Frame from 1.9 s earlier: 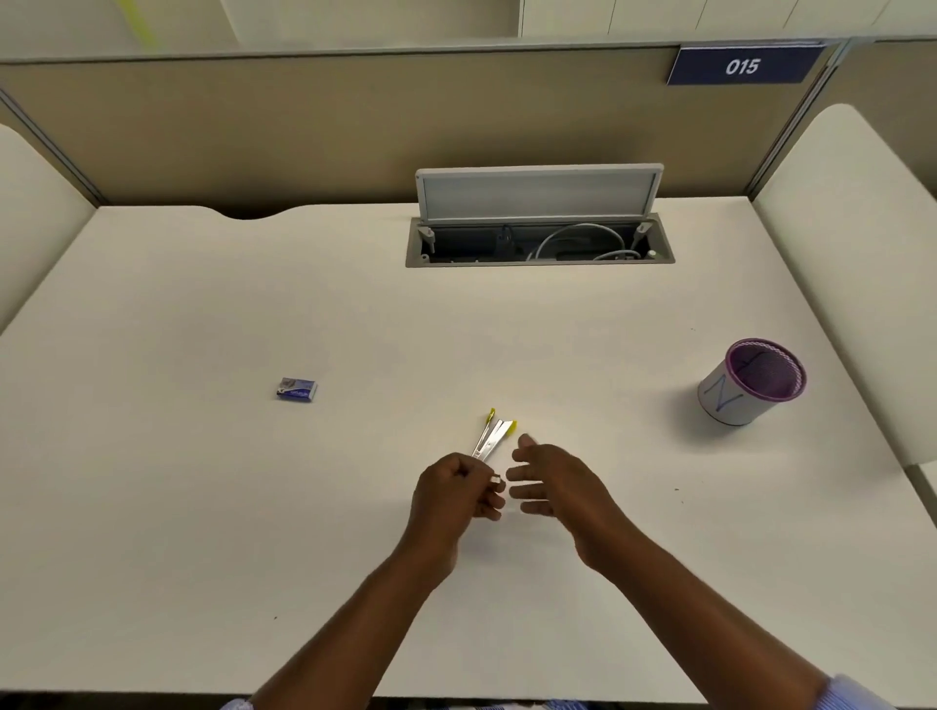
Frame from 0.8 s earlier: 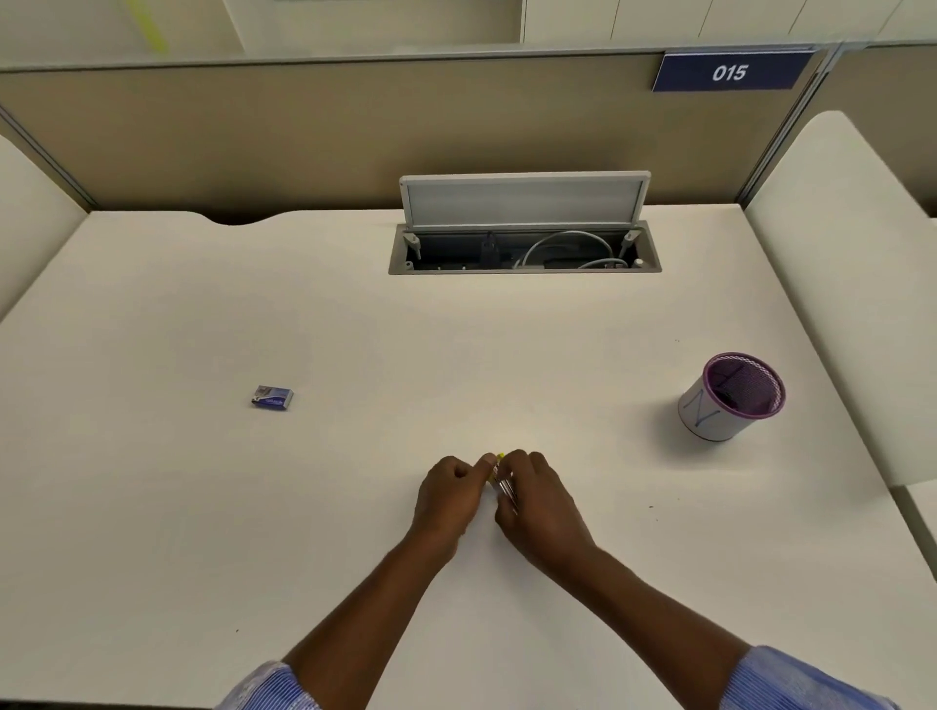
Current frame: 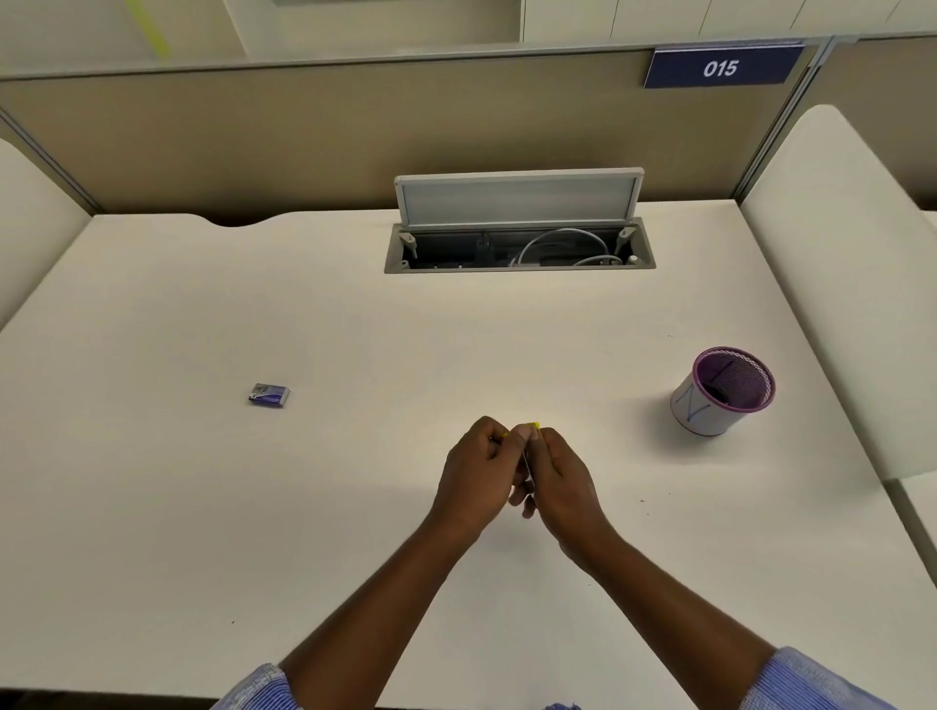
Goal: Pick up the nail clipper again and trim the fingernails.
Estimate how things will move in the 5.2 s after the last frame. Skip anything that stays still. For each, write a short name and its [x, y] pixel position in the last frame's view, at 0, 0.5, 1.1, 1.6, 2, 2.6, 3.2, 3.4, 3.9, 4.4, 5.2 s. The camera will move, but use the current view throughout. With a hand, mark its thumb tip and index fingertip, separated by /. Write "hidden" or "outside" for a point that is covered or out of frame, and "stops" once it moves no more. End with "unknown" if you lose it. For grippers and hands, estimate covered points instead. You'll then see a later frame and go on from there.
small metal stapler with yellow tips: [524, 455] [524, 448] [521, 434] [489, 469] [517, 521] [515, 529] [502, 529] [500, 526] [496, 532] [498, 546] [503, 529]
left hand: [520, 423]/[509, 452] [526, 416]/[504, 440] [452, 442]/[460, 427] [430, 407]/[461, 406] [485, 434]/[511, 441] [479, 434]/[504, 441] [481, 457]/[493, 423] [483, 460]/[487, 423] [476, 449]/[486, 467] [437, 493]/[459, 479] [451, 464]/[469, 461]
right hand: [531, 428]/[516, 460] [534, 417]/[511, 448] [586, 390]/[556, 407] [503, 472]/[479, 492] [489, 442]/[488, 492] [489, 465]/[486, 497] [480, 487]/[476, 497] [473, 485]/[473, 494] [471, 499]/[464, 495] [486, 521]/[454, 486] [493, 508]/[464, 479]

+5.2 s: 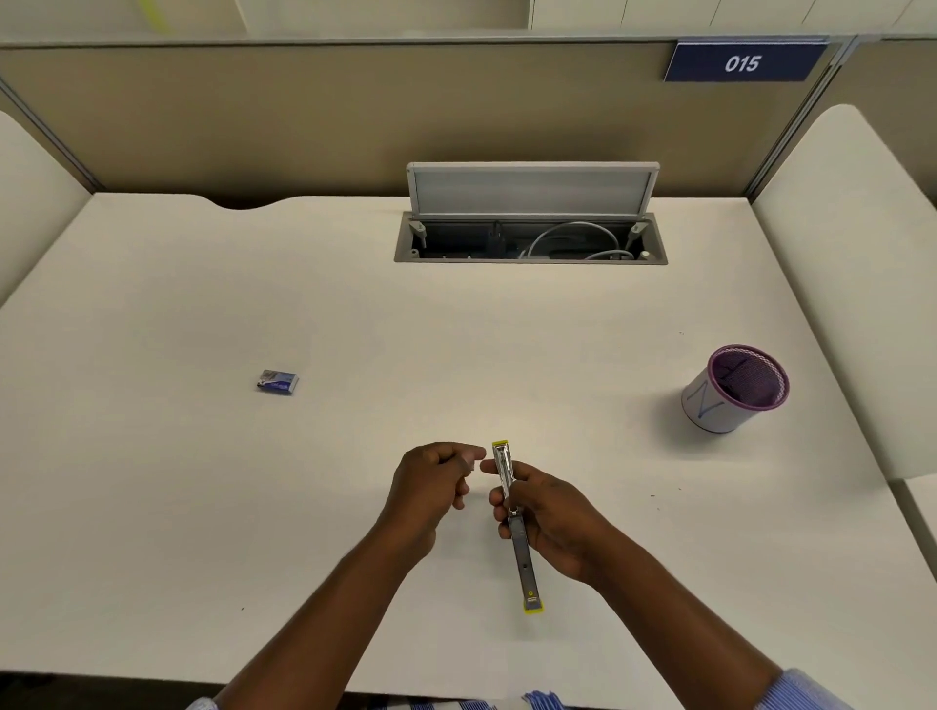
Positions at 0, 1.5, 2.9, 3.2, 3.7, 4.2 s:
small metal stapler with yellow tips: [517, 521] [511, 522] [513, 539] [516, 541] [520, 541] [519, 548]
left hand: [466, 455]/[484, 453] [487, 463]/[507, 467] [485, 490]/[512, 480] [469, 505]/[515, 483] [459, 514]/[506, 498] [458, 519]/[489, 504]
right hand: [507, 500]/[478, 471] [501, 497]/[483, 481] [501, 514]/[480, 494] [502, 512]/[485, 495] [506, 518]/[485, 502] [499, 519]/[481, 511]

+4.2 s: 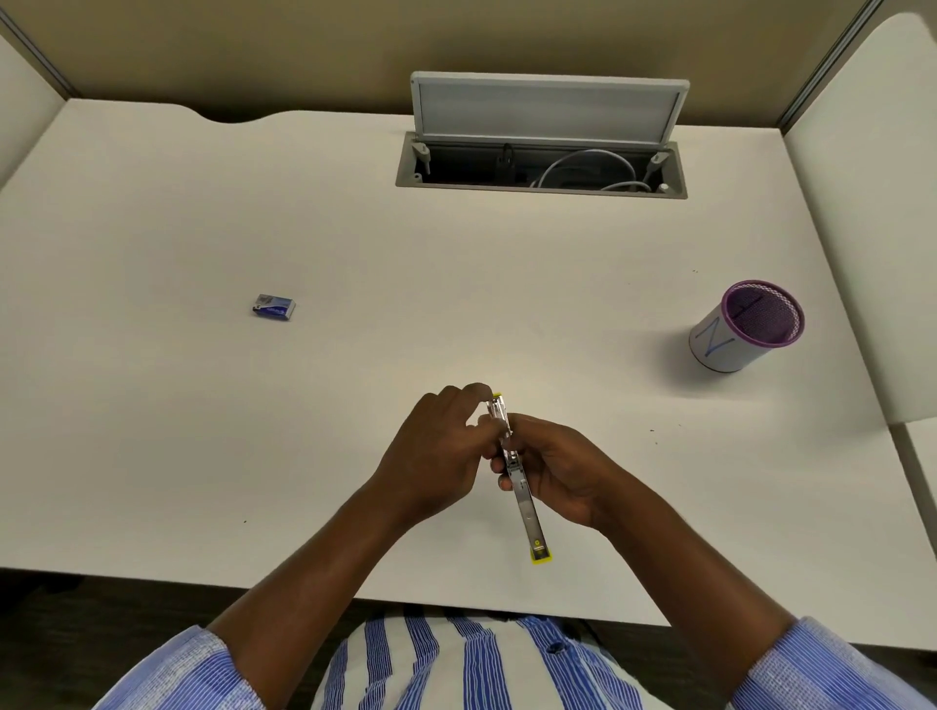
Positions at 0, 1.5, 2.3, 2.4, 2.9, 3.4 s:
small metal stapler with yellow tips: [517, 471] [506, 460] [498, 416] [498, 416] [530, 377] [584, 360]
left hand: [458, 442]/[489, 430] [519, 491]/[474, 373] [509, 439]/[485, 372] [509, 437]/[487, 370] [498, 422]/[464, 362] [468, 427]/[441, 392]
right hand: [498, 443]/[480, 436] [499, 425]/[473, 410] [504, 387]/[465, 414] [505, 386]/[469, 414] [526, 386]/[530, 381] [578, 366]/[602, 374]

